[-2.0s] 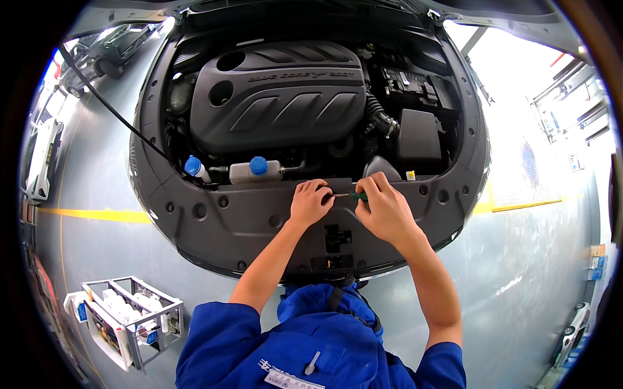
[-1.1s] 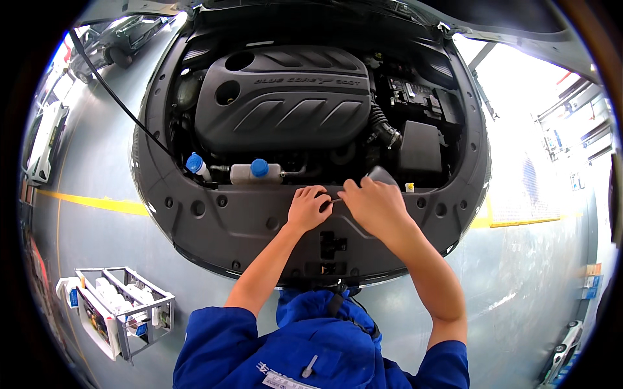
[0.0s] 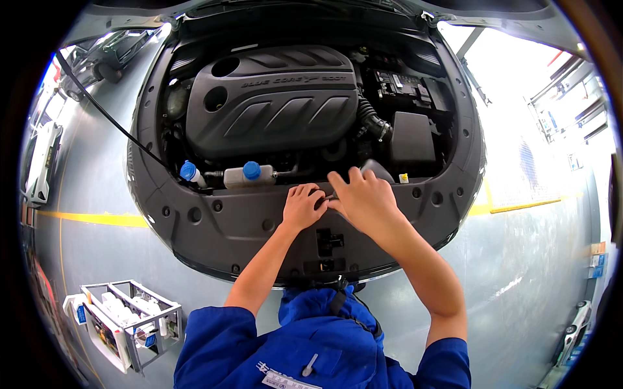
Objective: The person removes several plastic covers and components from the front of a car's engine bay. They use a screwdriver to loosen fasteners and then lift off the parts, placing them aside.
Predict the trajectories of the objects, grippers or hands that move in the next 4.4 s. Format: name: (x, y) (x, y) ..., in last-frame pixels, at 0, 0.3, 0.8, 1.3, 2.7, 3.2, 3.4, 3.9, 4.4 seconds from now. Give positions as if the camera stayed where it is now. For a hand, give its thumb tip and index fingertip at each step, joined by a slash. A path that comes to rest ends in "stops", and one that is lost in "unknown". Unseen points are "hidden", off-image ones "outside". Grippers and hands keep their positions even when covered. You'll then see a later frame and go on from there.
green-handled screwdriver: (331, 196) (333, 197) (364, 210) (403, 280) (377, 281) (385, 272) (388, 268) (395, 259) (464, 245)
left hand: (325, 202)/(322, 196) (325, 202)/(322, 197) (321, 205)/(321, 196) (355, 276)/(357, 267) (354, 271)/(357, 263) (345, 271)/(353, 269) (351, 265)/(359, 260) (365, 268)/(364, 265) (419, 250)/(419, 246)
right hand: (334, 199)/(343, 183) (339, 199)/(342, 185) (370, 219)/(370, 209) (414, 282)/(418, 278) (383, 289)/(381, 281) (367, 283)/(369, 267) (370, 274)/(370, 261) (391, 275)/(397, 252) (465, 243)/(472, 235)

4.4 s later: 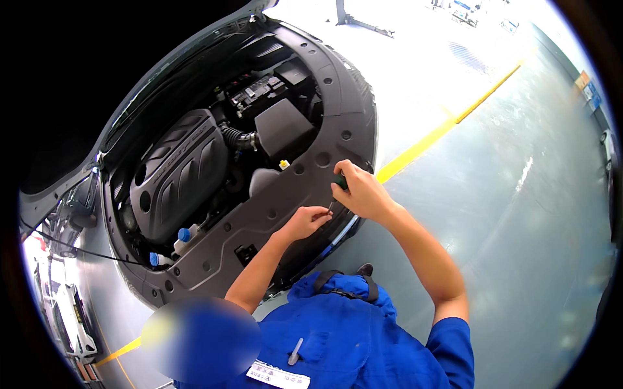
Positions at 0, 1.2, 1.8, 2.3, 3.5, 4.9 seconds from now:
green-handled screwdriver: (338, 188) hidden hidden hidden (299, 134) (290, 152)
left hand: (328, 217)/(329, 213) (326, 227)/(322, 214) (320, 230)/(315, 220) (319, 232)/(312, 226) (301, 181)/(297, 176) (299, 181)/(296, 175)
right hand: (337, 186)/(342, 172) (329, 227)/(317, 214) (300, 219)/(298, 220) (304, 220)/(301, 223) (299, 124)/(294, 121) (301, 144)/(287, 146)

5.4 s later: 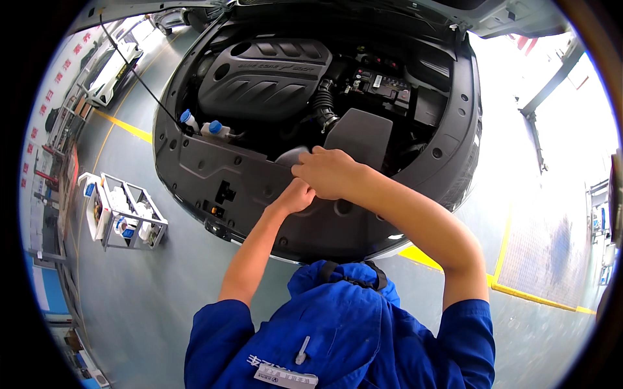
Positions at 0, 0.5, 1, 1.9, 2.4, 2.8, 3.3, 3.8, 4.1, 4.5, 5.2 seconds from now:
green-handled screwdriver: (336, 177) (362, 174) (391, 172) (418, 200) hidden hidden hidden hidden (387, 224) (291, 279) (218, 305)
left hand: (319, 185)/(322, 181) (322, 188)/(321, 185) (355, 204)/(357, 202) (379, 218)/(380, 211) (377, 218)/(381, 209) (380, 217)/(386, 210) (392, 209)/(393, 204) (391, 214)/(390, 208) (355, 249)/(353, 247) (285, 290)/(284, 291) (217, 310)/(221, 315)
right hand: (310, 187)/(305, 172) (318, 182)/(312, 169) (390, 169)/(394, 158) (417, 199)/(423, 190) (407, 227)/(399, 209) (398, 223)/(393, 204) (394, 215)/(394, 196) (396, 210)/(400, 191) (398, 236)/(400, 219) (292, 271)/(290, 265) (230, 257)/(237, 256)

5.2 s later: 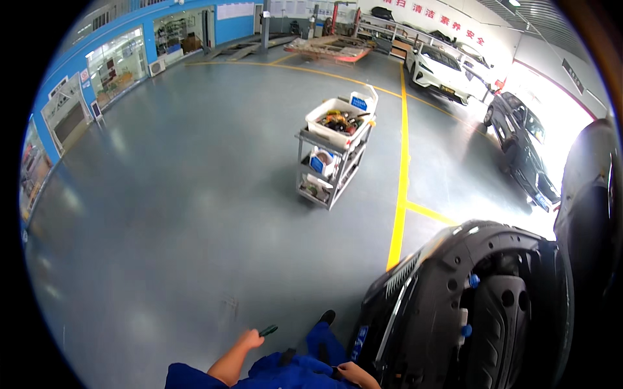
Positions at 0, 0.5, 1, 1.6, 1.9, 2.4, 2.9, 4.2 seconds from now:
green-handled screwdriver: (265, 332) (273, 296) (324, 179) (324, 125) (324, 125) (324, 125) (324, 125) hidden
left hand: (262, 337)/(255, 337) (274, 294)/(270, 301) (328, 181)/(326, 187) (334, 128)/(328, 127) (341, 135)/(335, 129) (341, 137)/(340, 137) (340, 139)/(335, 133) (407, 199)/(403, 202)
right hand: (334, 366)/(335, 368) (363, 281)/(363, 290) (381, 218)/(382, 229) (372, 156)/(377, 165) (371, 142)/(376, 149) (364, 144)/(368, 150) (371, 149)/(373, 153) (390, 197)/(388, 202)

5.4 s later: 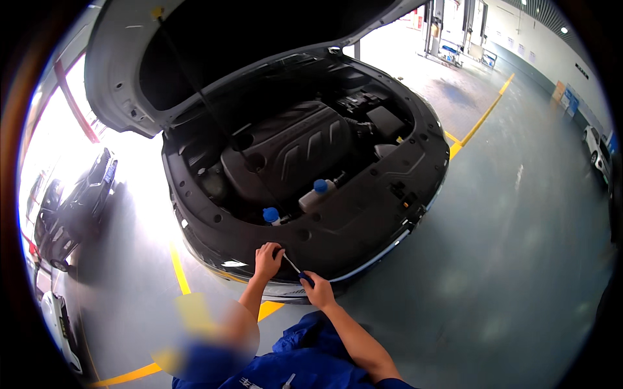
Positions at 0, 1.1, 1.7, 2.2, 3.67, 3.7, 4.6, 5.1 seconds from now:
blue-handled clip removal tool: (302, 274) (392, 251) (388, 237) (384, 235) (381, 219) (388, 219) (421, 229) (414, 232)
left hand: (283, 251)/(280, 248) (362, 252)/(360, 245) (366, 249)/(361, 245) (362, 243)/(356, 241) (324, 216)/(330, 220) (326, 216)/(332, 220) (397, 222)/(395, 221) (396, 214)/(392, 216)
right hand: (302, 279)/(306, 272) (398, 254)/(396, 249) (393, 237)/(391, 234) (389, 234)/(387, 231) (386, 221)/(385, 217) (392, 221)/(392, 217) (426, 231)/(425, 229) (414, 234)/(415, 233)

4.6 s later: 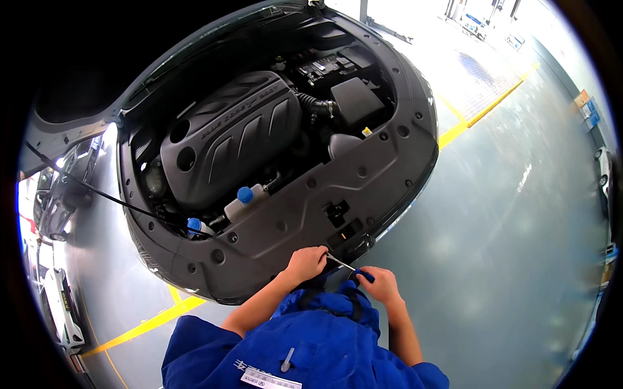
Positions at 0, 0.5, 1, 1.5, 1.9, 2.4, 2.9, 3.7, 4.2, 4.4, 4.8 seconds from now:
blue-handled clip removal tool: (355, 270) (349, 268) (390, 248) (385, 243) (388, 235) (401, 213) (331, 183) (375, 188) (425, 201) (422, 199) (420, 203)
left hand: (325, 256)/(325, 252) (327, 245)/(321, 246) (344, 220)/(349, 218) (371, 221)/(365, 220) (372, 212)/(365, 218) (354, 203)/(352, 199) (307, 185)/(305, 186) (323, 168)/(329, 175) (395, 178)/(395, 178) (406, 181)/(402, 182) (406, 185)/(399, 187)
right hand: (359, 276)/(363, 270) (346, 273)/(351, 268) (389, 251)/(393, 252) (384, 245)/(390, 249) (387, 239)/(389, 233) (402, 219)/(402, 214) (346, 187)/(344, 185) (386, 196)/(381, 187) (431, 208)/(429, 202) (428, 206)/(426, 203) (423, 210)/(421, 203)

